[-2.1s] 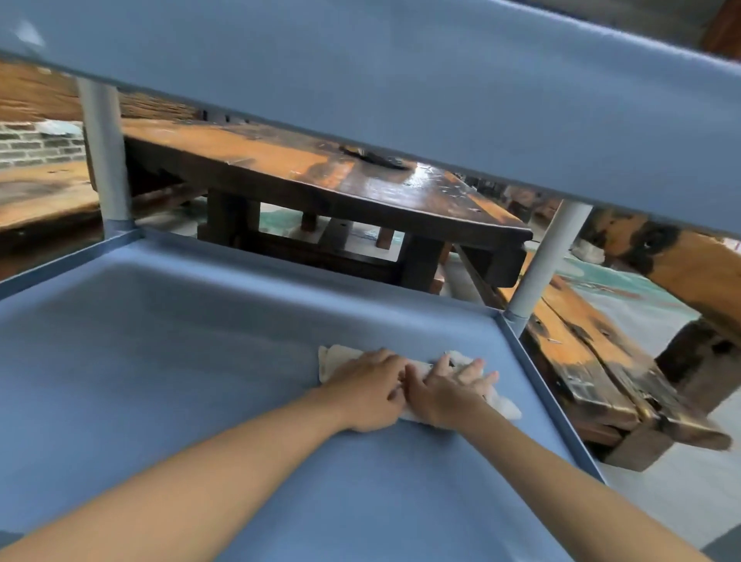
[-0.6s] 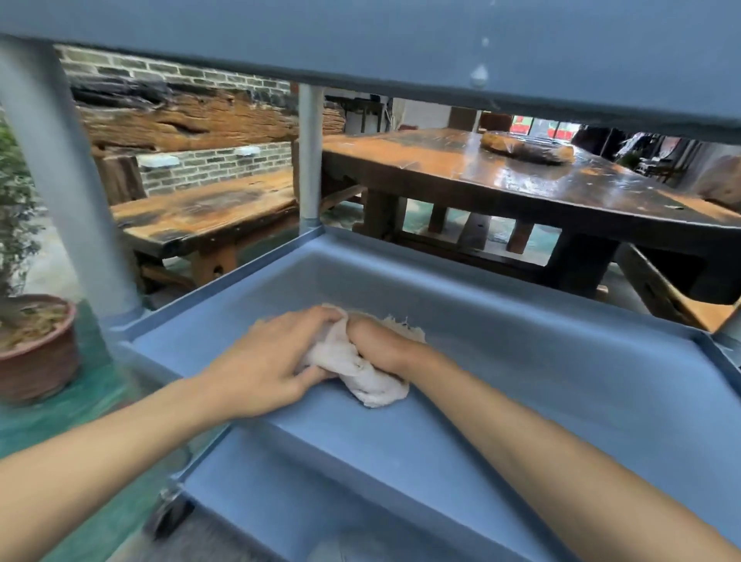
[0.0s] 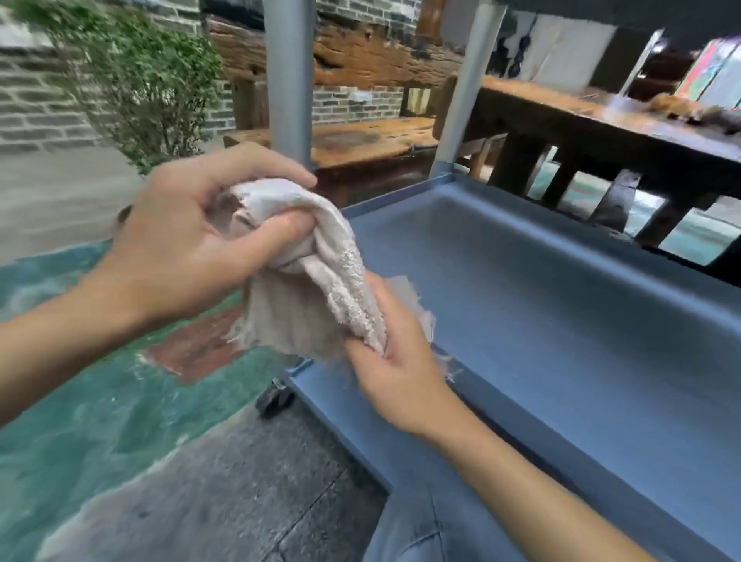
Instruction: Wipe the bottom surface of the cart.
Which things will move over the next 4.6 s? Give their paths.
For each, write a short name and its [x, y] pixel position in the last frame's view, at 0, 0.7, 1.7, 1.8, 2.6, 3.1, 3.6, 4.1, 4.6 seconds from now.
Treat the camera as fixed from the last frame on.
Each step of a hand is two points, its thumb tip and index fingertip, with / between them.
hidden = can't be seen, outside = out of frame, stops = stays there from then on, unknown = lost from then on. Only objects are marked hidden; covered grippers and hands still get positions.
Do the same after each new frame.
white cleaning rag: [318, 278] [403, 433] [489, 424] [495, 423] [462, 329] [406, 328] [345, 390] [351, 438] [374, 448]
left hand: [308, 212]/[315, 172] [393, 363]/[383, 373] [389, 358]/[382, 345] [369, 348]/[360, 337] [347, 320]/[346, 324] [346, 323]/[345, 324] [343, 331]/[340, 339] [343, 354]/[337, 354] [384, 376]/[380, 381]
right hand: [354, 336]/[328, 281] [428, 420]/[415, 412] unknown

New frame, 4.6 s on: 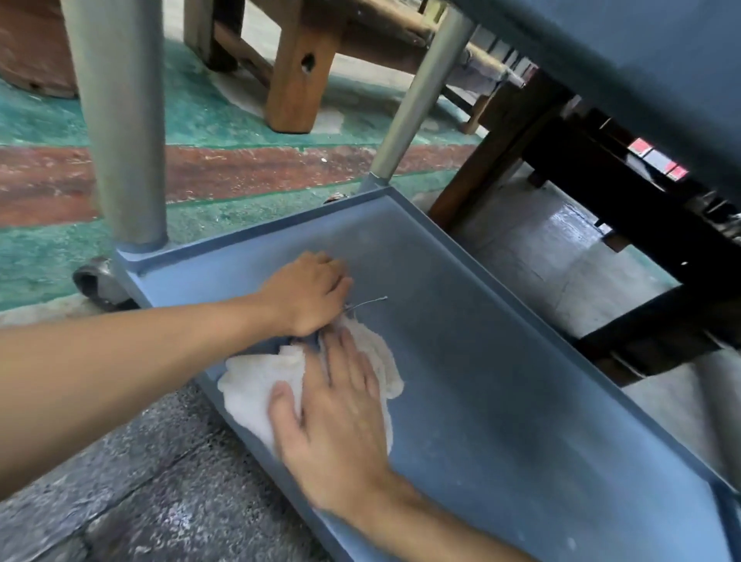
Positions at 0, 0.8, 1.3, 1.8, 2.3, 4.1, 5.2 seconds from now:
white cleaning rag: [310, 382] [473, 324] [517, 335] [489, 388] outside [594, 449] outside
left hand: [350, 275]/[337, 288] [368, 303]/[335, 305] [360, 309]/[331, 305] [359, 321]/[339, 304] [416, 397]/[408, 404] [485, 409]/[468, 400] [494, 499]/[492, 483]
right hand: [279, 386]/[301, 330] [468, 330]/[464, 301] [506, 320]/[533, 324] [479, 390]/[499, 372] outside/[433, 527] [583, 443]/[592, 434] outside

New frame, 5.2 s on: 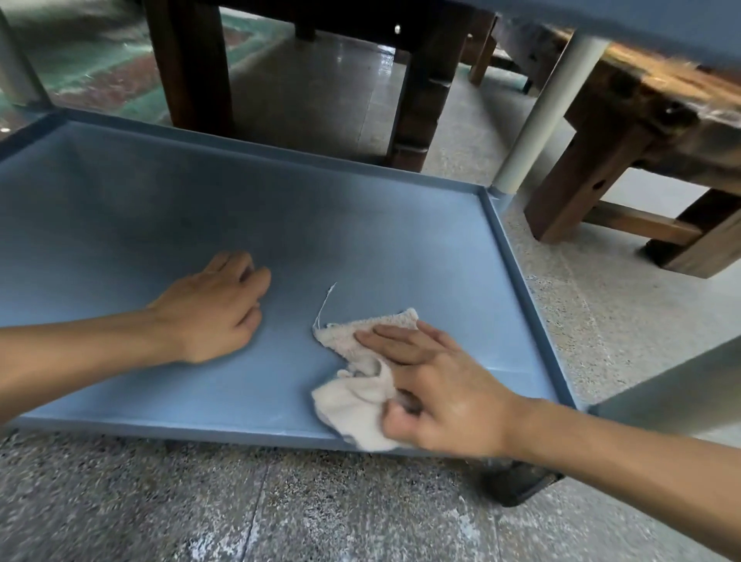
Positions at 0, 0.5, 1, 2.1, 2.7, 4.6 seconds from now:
white cleaning rag: [365, 377] [426, 370] [454, 355] [320, 212] [279, 377] [317, 199]
left hand: [257, 305]/[253, 296] [271, 303]/[262, 299] [264, 302]/[249, 306] [267, 299]/[257, 300] [238, 250]/[231, 270] [226, 304]/[232, 289]
right hand: [389, 414]/[381, 392] [433, 383]/[439, 325] [505, 352]/[465, 299] [317, 249]/[315, 181] [321, 374]/[266, 381] [320, 235]/[302, 221]

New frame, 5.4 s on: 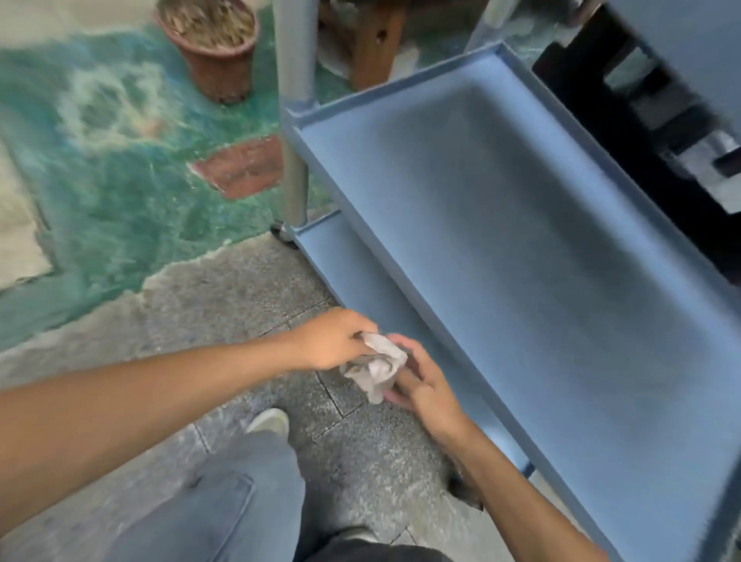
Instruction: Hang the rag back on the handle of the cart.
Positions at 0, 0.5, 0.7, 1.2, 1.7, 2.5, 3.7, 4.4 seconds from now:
right hand: [395, 370]/[385, 341] [394, 211]/[169, 56] unknown

